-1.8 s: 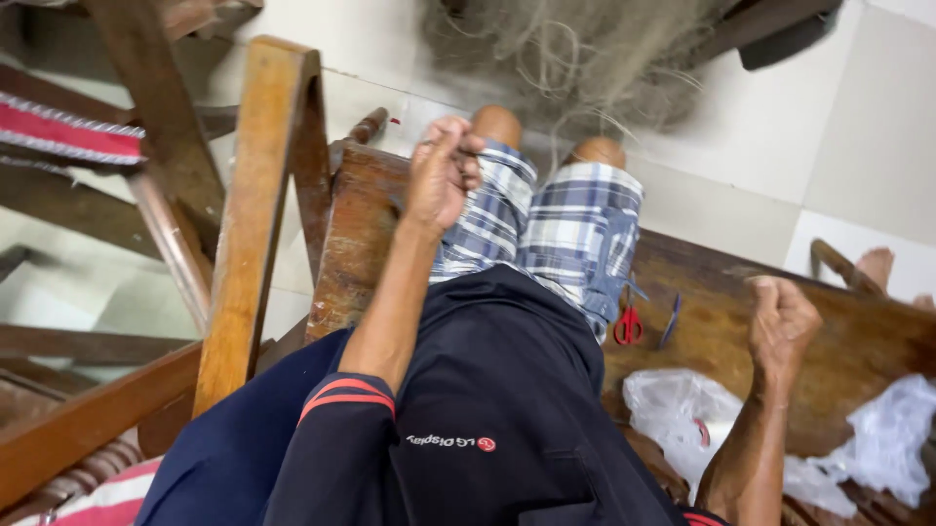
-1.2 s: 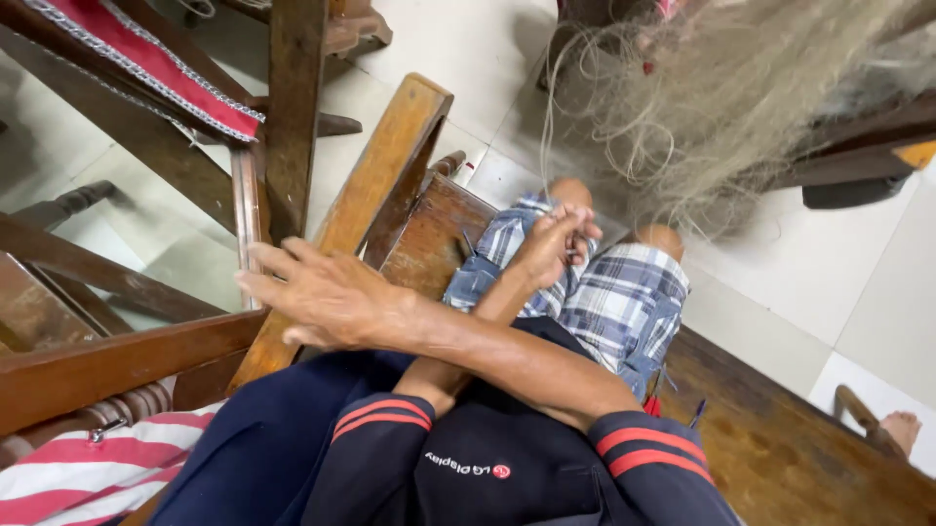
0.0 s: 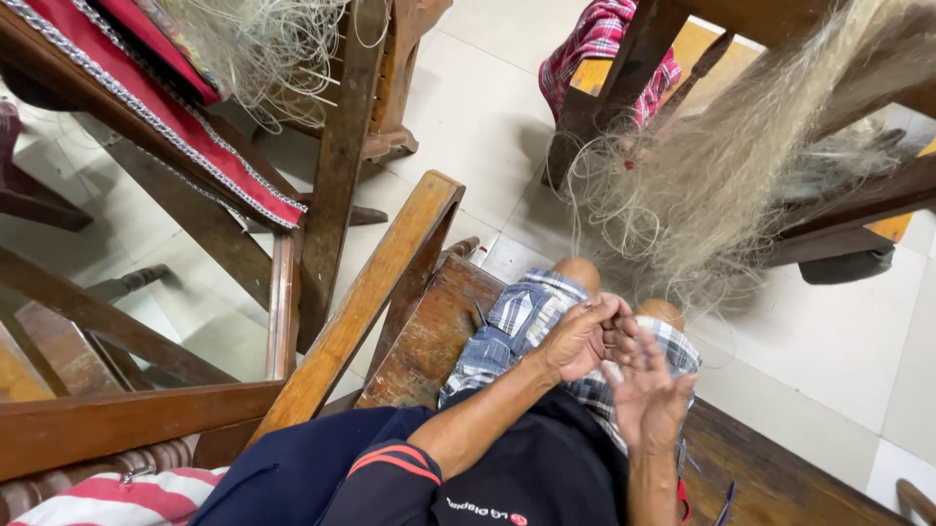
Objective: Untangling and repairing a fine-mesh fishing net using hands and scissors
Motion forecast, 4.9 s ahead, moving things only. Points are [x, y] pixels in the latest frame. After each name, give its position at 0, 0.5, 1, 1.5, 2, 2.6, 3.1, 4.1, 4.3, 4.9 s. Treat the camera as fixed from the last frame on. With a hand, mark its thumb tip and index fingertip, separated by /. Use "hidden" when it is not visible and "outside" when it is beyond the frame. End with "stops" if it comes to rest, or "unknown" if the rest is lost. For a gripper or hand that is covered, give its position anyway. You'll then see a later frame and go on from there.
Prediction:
thin clear fishing line: [614, 339] [655, 358] [649, 345] [625, 333] [594, 331] [616, 322] [677, 377] [656, 345] [652, 343] [684, 392]
left hand: [614, 298]/[624, 309] [604, 287]/[615, 296] [543, 238]/[551, 245] [468, 200]/[490, 204] [507, 236]/[522, 238] [487, 222]/[502, 222] [551, 242]/[557, 241] [642, 303]/[632, 318] [626, 283]/[613, 299] [656, 333]/[680, 370]
right hand: [696, 376]/[639, 333] [782, 396]/[775, 388] [817, 429]/[808, 414] [826, 431]/[815, 417] [687, 380]/[719, 373] [725, 370]/[717, 378] [724, 383]/[713, 393] [705, 387]/[692, 395] [710, 386]/[700, 396] [728, 401]/[711, 404]

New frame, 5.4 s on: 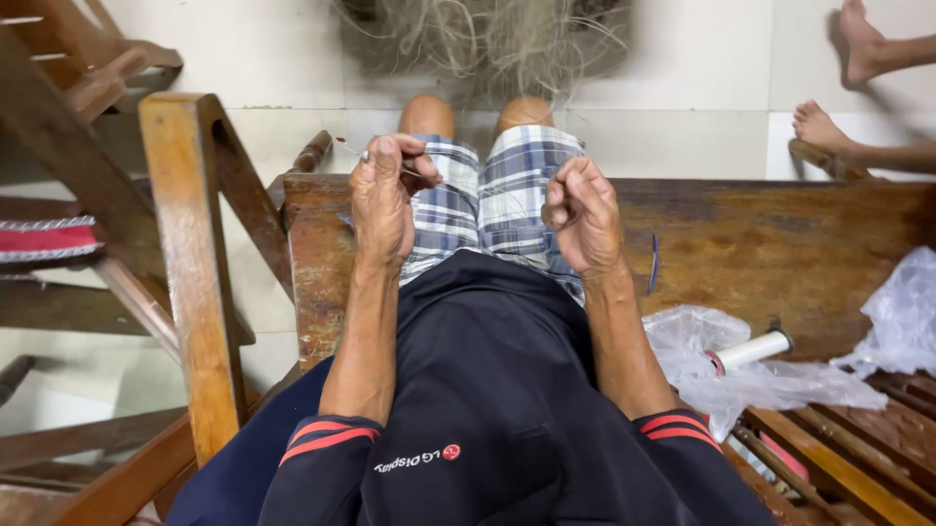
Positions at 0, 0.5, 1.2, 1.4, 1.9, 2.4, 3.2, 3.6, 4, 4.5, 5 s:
thin clear fishing line: [483, 186] [470, 178] [493, 186] [497, 185] [498, 183] [493, 183] [494, 183] [511, 177] [558, 175] [479, 139] [450, 176]
left hand: [383, 139]/[418, 145] [381, 137]/[419, 139] [476, 174]/[477, 164] [488, 181]/[490, 175] [479, 169]/[486, 174] [477, 166]/[481, 175] [486, 162]/[491, 170] [480, 161]/[485, 168] [464, 155]/[470, 160] [459, 149]/[467, 154] [469, 156]/[483, 158]
right hand: [569, 173]/[563, 173] [500, 179]/[503, 174] [515, 169]/[515, 176] [515, 170]/[515, 178] [514, 172]/[516, 177] [524, 171]/[524, 171] [493, 200]/[509, 188] [543, 177]/[542, 186] [665, 180]/[663, 191] [540, 60]/[526, 69] [186, 381]/[140, 357]

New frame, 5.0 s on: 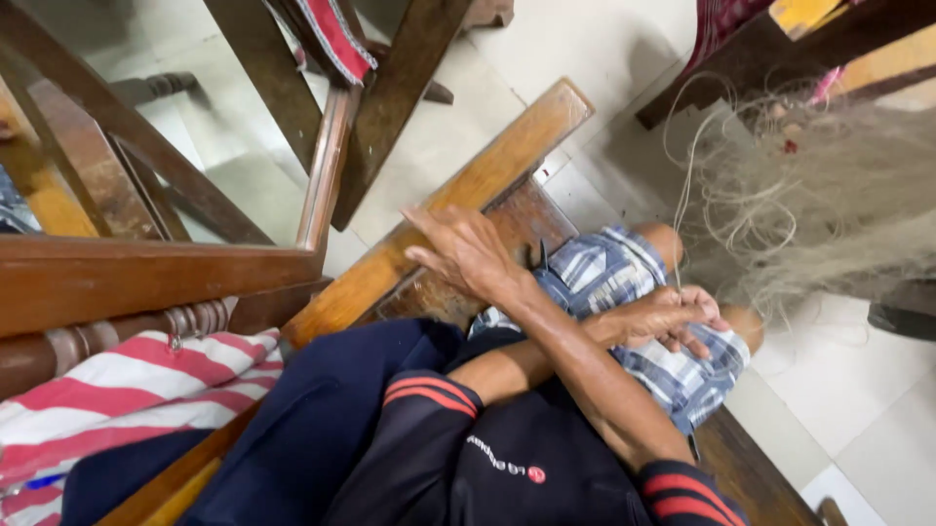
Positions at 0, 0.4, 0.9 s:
thin clear fishing line: [680, 304] [666, 287] [677, 322]
left hand: [717, 311]/[717, 319] [694, 281]/[697, 286] [732, 284]/[734, 290]
right hand: [404, 256]/[397, 211] [455, 277]/[447, 244] [677, 347]/[639, 328]

